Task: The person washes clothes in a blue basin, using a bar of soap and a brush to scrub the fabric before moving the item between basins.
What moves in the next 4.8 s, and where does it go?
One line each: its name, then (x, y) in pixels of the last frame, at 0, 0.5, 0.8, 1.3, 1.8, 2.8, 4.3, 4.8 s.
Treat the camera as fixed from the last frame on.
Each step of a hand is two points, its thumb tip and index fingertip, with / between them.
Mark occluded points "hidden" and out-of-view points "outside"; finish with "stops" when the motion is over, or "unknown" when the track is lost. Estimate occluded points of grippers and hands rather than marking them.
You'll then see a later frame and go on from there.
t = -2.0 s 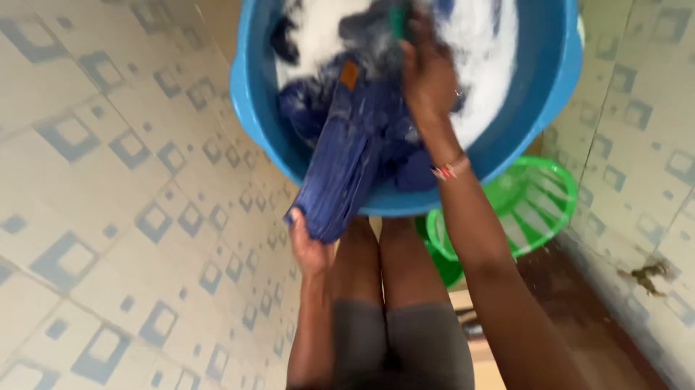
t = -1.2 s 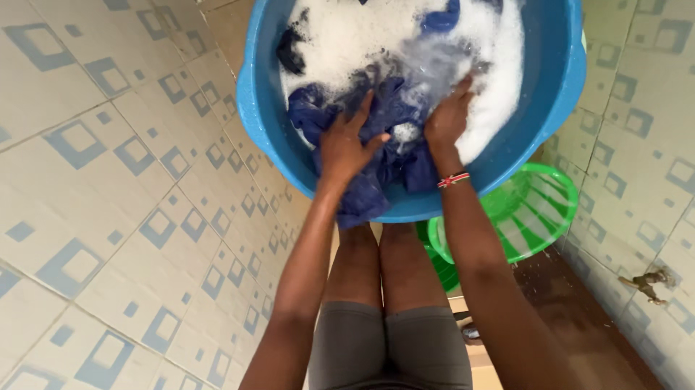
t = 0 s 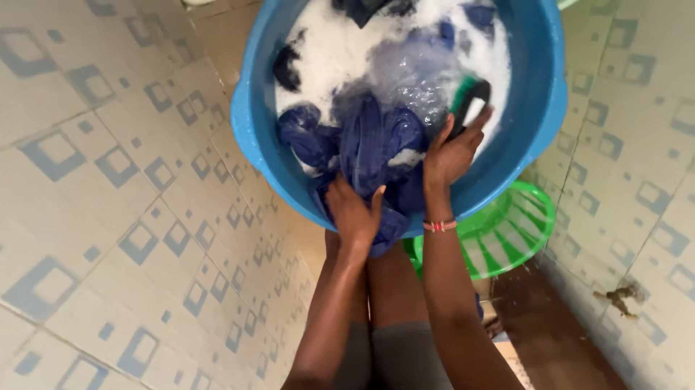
blue denim jeans: (369, 157) (367, 148) (367, 166) (376, 155) (396, 146) (366, 153) (330, 191) (342, 169)
green and black scrub brush: (469, 103) (374, 152) (398, 131) (459, 102) (495, 100) (400, 131) hidden (485, 158)
left hand: (379, 181)/(339, 166) (354, 126)/(360, 145) (347, 133)/(359, 139) (371, 163)/(359, 147) (411, 151)/(376, 128) (354, 150)/(358, 140) (307, 231)/(298, 216) (338, 196)/(338, 186)
right hand: (449, 112)/(486, 102) (376, 168)/(395, 142) (393, 129)/(409, 99) (448, 111)/(475, 90) (468, 115)/(506, 100) (386, 146)/(395, 117) (425, 141)/(441, 113) (392, 124)/(397, 104)

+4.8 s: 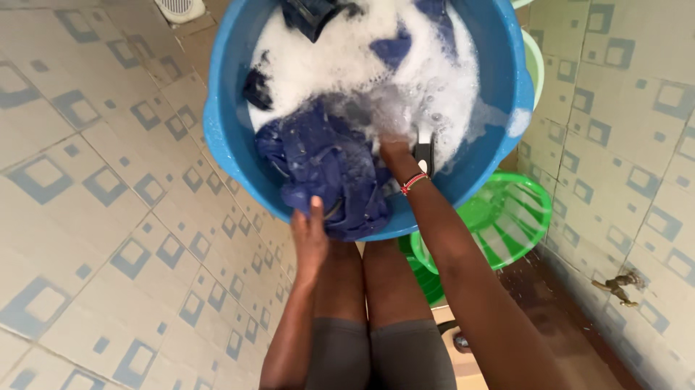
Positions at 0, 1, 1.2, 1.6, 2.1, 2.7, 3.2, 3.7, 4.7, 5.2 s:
blue denim jeans: (324, 171) (360, 161) (350, 176) (364, 177) (351, 188) (322, 181) (385, 178) (381, 167) stops
green and black scrub brush: (425, 155) (425, 155) (425, 155) (425, 155) (425, 155) (433, 139) (487, 180) (481, 151) stops
tan bar of soap: hidden (477, 127) (378, 202) (339, 215) (388, 137) outside stops
left hand: (321, 198)/(323, 189) (316, 146)/(338, 141) (317, 171)/(344, 162) (296, 200)/(334, 186) (324, 205)/(346, 188) (309, 211)/(308, 191) (366, 171)/(357, 166) (458, 238)/(446, 202) (546, 333)/(540, 308) (350, 203)/(337, 193)
right hand: (380, 125)/(384, 106) (489, 110)/(491, 101) (361, 191)/(381, 166) (328, 199)/(336, 177) (370, 136)/(376, 122) (428, 129)/(443, 128) (460, 188)/(494, 177) (475, 211)/(488, 197) (622, 288)/(619, 301) (463, 220)/(463, 202)

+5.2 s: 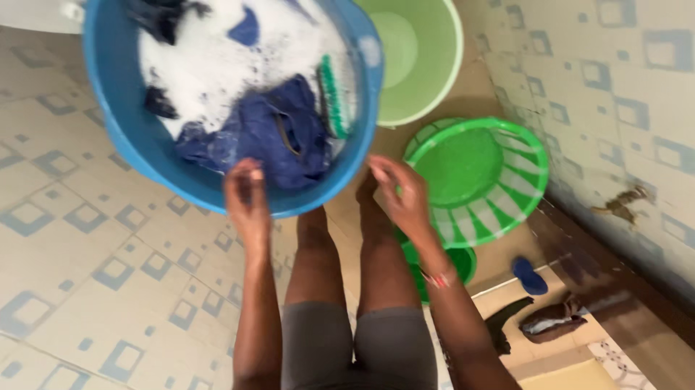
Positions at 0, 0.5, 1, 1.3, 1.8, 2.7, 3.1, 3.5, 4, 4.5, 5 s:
blue denim jeans: (269, 135) (260, 128) (277, 112) (267, 106) (271, 118) (331, 113) (304, 130) (295, 121) (305, 118) (292, 107) (271, 94)
green and black scrub brush: (333, 95) (332, 73) (317, 54) (315, 42) (147, 51) (221, 51) (182, 50) (188, 68) (242, 63) (152, 35) (230, 21)
left hand: (266, 172)/(259, 165) (229, 139)/(229, 133) (224, 118)/(247, 120) (221, 112)/(240, 113) (241, 123)/(259, 118) (268, 72)/(275, 87) (254, 113)/(270, 109) (251, 125)/(266, 125) (258, 83)/(264, 87) (250, 91)/(270, 93) (250, 123)/(251, 116)
right hand: (389, 173)/(388, 156) (338, 99)/(370, 95) (345, 70)/(361, 72) (340, 83)/(372, 60) (218, 85)/(220, 58) (257, 67)/(257, 40) (228, 67)/(231, 39) (224, 69)/(230, 48) (280, 68)/(291, 35) (214, 58)/(208, 24) (266, 52)/(280, 22)

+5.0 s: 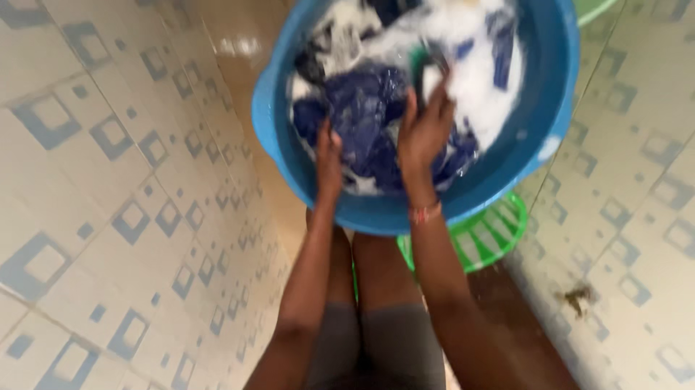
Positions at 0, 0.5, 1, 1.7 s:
blue denim jeans: (369, 121) (372, 127) (378, 145) (372, 161)
green and black scrub brush: (429, 76) (410, 141) (366, 175) (472, 169)
left hand: (344, 147)/(337, 134) (351, 127)/(365, 126) (337, 152)/(357, 149) (289, 177)/(276, 180)
right hand: (405, 93)/(437, 74) (398, 155)/(423, 125) (377, 172)/(386, 146) (469, 158)/(502, 143)

